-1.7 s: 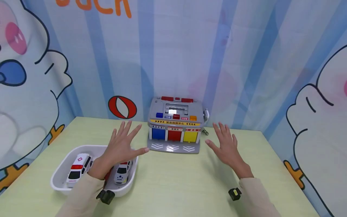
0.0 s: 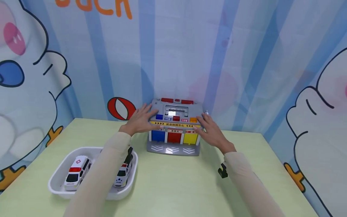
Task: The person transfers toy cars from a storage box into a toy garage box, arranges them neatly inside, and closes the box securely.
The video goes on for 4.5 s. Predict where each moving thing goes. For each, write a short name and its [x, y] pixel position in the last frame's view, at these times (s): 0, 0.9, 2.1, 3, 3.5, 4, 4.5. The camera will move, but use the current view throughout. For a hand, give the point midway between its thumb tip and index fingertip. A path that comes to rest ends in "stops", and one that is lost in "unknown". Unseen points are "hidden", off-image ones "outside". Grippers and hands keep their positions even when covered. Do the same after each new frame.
right hand: [193, 121] [192, 118] stops

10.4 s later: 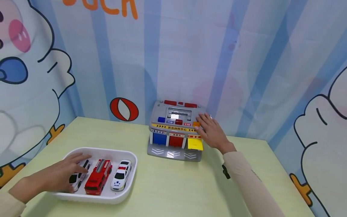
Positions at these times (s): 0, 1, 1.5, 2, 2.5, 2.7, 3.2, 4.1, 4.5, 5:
white toy ambulance: [78, 175] [79, 175] [78, 173] [78, 168] [83, 158] [89, 157] [107, 153] [138, 155] [148, 158] [159, 161]
left hand: [92, 179] [93, 181] [92, 179] [92, 175] [97, 166] [103, 164] [118, 160] [145, 160] [154, 163] [164, 165]

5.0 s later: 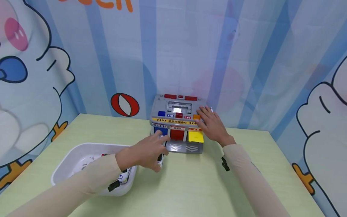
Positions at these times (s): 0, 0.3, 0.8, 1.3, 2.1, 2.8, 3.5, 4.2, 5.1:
white toy ambulance: [160, 155] [167, 158] [176, 162] [182, 163] [188, 164] [192, 162] [194, 161] [194, 158] hidden
left hand: [166, 159] [171, 161] [178, 165] [184, 166] [189, 165] [195, 162] [197, 160] [197, 157] [195, 154]

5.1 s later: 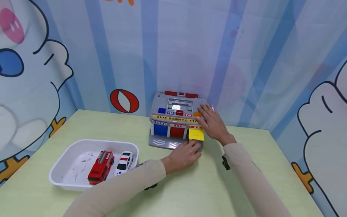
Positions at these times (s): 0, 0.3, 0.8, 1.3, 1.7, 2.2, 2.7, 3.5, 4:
white toy ambulance: hidden hidden [195, 151] [195, 148] [196, 147] [195, 145] [195, 144] [195, 143] hidden

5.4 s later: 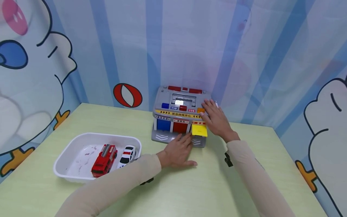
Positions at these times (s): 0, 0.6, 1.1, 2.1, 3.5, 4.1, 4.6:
left hand: [193, 150] [201, 159] [201, 151] unknown

